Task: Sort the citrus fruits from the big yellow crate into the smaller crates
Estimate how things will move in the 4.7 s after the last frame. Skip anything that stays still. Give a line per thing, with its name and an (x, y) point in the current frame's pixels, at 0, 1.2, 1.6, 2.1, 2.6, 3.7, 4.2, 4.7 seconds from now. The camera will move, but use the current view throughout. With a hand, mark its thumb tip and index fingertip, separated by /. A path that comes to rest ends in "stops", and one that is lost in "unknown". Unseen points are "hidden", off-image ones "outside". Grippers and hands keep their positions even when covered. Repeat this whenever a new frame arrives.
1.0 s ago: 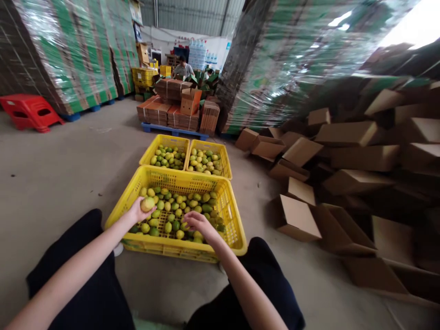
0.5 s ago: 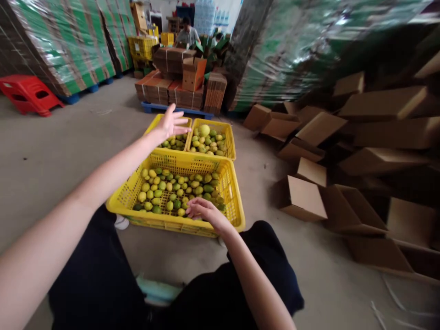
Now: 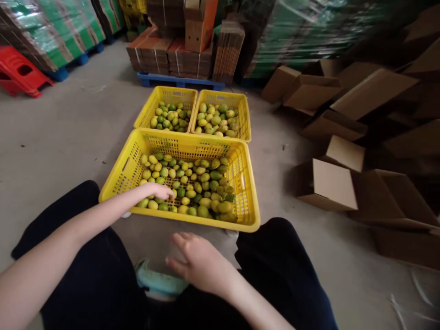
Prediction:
large dull yellow lemon: hidden hidden (217, 180) (195, 197) (186, 212) (193, 203) (204, 170) (193, 174)
small yellow-green lemon: hidden hidden hidden hidden hidden (189, 190) (177, 161) (172, 165)
left hand: (167, 181)/(175, 179) (236, 177)/(234, 175) (221, 179)/(218, 178) (202, 183)/(197, 196) (178, 181)/(180, 179) (191, 196)/(188, 189) (180, 173)/(178, 153) (175, 177)/(176, 156)
right hand: (166, 260)/(170, 250) (189, 223)/(188, 218) (189, 223)/(189, 216) (186, 205)/(199, 184) (189, 223)/(187, 206) (197, 212)/(195, 197) (190, 173)/(203, 160) (180, 178)/(197, 162)

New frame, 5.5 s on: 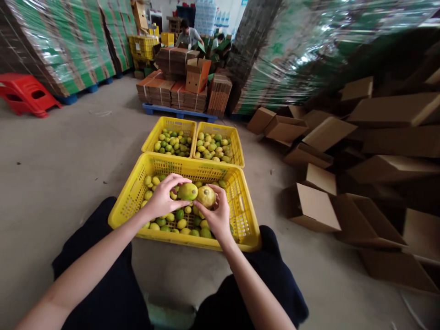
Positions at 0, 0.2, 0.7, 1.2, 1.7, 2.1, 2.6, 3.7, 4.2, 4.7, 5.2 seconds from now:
large dull yellow lemon: (206, 196) (205, 194) (204, 194) (206, 200) (209, 203) (204, 198) (209, 196) (199, 205) (212, 201) (212, 196) (208, 195)
small yellow-green lemon: (188, 192) (187, 191) (188, 183) (174, 191) (180, 197) (179, 191) (187, 188) hidden (178, 196) (178, 191) (184, 194)
left hand: (190, 200)/(191, 183) (190, 200)/(191, 182) (188, 188)/(189, 175) (178, 179)/(182, 189) (181, 186)/(186, 192) (179, 182)/(185, 191) (191, 202)/(187, 180) unknown
right hand: (194, 200)/(207, 187) (195, 200)/(207, 186) (200, 195)/(207, 187) (215, 191)/(201, 194) (217, 187)/(200, 189) (210, 190)/(197, 198) (200, 203)/(218, 186) (203, 191)/(201, 195) (216, 190)/(207, 189) (216, 188)/(214, 189) (206, 192)/(211, 190)

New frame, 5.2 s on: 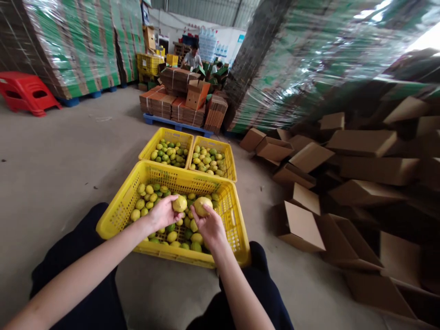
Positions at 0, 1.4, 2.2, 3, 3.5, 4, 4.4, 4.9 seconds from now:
large dull yellow lemon: (203, 206) (199, 212) (198, 214) (196, 213) (194, 226) (198, 221) (202, 212) (197, 210)
small yellow-green lemon: (179, 204) (186, 201) (177, 197) (169, 199) (170, 213) (170, 202) (176, 196) (182, 201)
left hand: (179, 197)/(182, 200) (186, 217)/(187, 192) (174, 190)/(183, 187) (167, 187)/(175, 190) (179, 198)/(184, 208) (169, 190)/(172, 190) (171, 191)/(183, 190) (182, 198)/(185, 187)
right hand: (201, 203)/(206, 201) (199, 204)/(198, 195) (199, 199)/(191, 201) (204, 202)/(196, 202) (193, 219)/(188, 213) (206, 201)/(195, 203) (208, 206)/(201, 198) (193, 211)/(199, 199)

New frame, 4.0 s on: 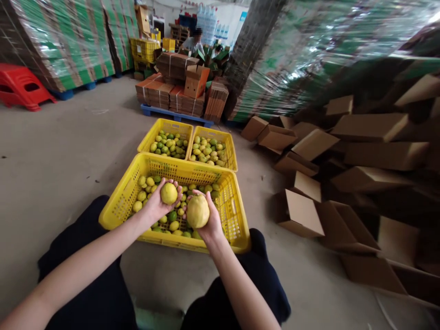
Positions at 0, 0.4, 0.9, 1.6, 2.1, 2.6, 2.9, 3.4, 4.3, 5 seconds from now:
large dull yellow lemon: (197, 211) (201, 202) (196, 201) (196, 198) (193, 200) (202, 203) (209, 202) (209, 203) hidden hidden
small yellow-green lemon: (169, 193) (175, 187) (181, 191) (173, 184) (173, 194) (167, 189) (166, 221) (164, 172) hidden hidden
left hand: (168, 182)/(170, 182) (170, 183)/(182, 181) (180, 189)/(183, 178) (172, 177)/(178, 174) (176, 182)/(182, 187) (173, 177)/(172, 179) (182, 222)/(176, 222) (159, 169)/(163, 179) (152, 200)/(156, 203) (142, 220)/(139, 214)
right hand: (205, 191)/(194, 193) (207, 195)/(200, 188) (191, 201)/(198, 189) (201, 195)/(196, 191) (201, 193)/(192, 191) (210, 192)/(198, 190) (215, 191)/(208, 190) (213, 194)/(206, 192) unknown

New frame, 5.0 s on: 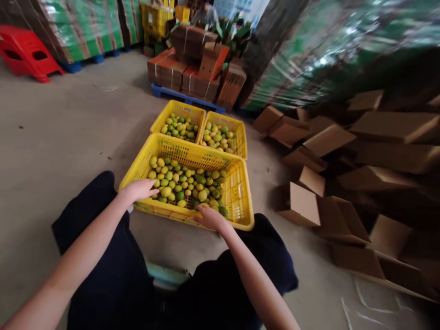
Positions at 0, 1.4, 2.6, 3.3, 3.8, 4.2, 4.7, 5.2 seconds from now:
green lemon: hidden (177, 187) (173, 163) (203, 165) (200, 168) (199, 165) stops
large pale yellow lemon: hidden hidden hidden (234, 176) (226, 178) (216, 173) (213, 174) (212, 175)
left hand: (160, 194)/(157, 189) (172, 185)/(173, 171) (175, 169)/(170, 157) (205, 173)/(200, 160) (203, 176)/(204, 160) (203, 176)/(203, 158) (200, 159)/(198, 169) (198, 157)/(198, 169)
right hand: (194, 219)/(193, 213) (175, 188)/(178, 186) (176, 192)/(179, 196) (237, 179)/(230, 167) (218, 186)/(235, 172) (211, 184)/(225, 168) (217, 171)/(214, 172) (214, 172)/(214, 171)

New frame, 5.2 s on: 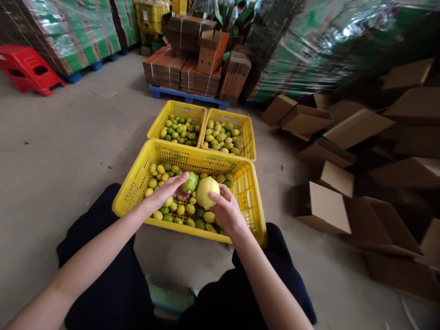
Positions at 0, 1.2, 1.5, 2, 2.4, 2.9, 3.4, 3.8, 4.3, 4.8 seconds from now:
green lemon: (189, 182) (194, 178) (185, 181) (191, 180) (196, 185) (192, 185) (197, 198) (190, 183) (182, 183) (182, 185)
large pale yellow lemon: (208, 192) (212, 195) (216, 195) (216, 198) (217, 195) (214, 195) (212, 202) (216, 196) (218, 194) (214, 193)
left hand: (190, 172)/(193, 184) (186, 175)/(191, 175) (191, 177)/(191, 179) (191, 184)/(188, 173) (199, 196)/(195, 178) (194, 199)/(194, 182) (195, 192)/(195, 192) (185, 180)/(193, 177) (179, 169)/(185, 175) (185, 173)/(187, 178)
right hand: (210, 191)/(211, 187) (218, 188)/(212, 183) (222, 185)/(214, 185) (221, 181)/(215, 184) (217, 188)/(217, 181) (200, 204)/(215, 186) (213, 184)/(204, 191) (221, 181)/(215, 185) (221, 184)/(217, 183) (225, 178)/(215, 180)

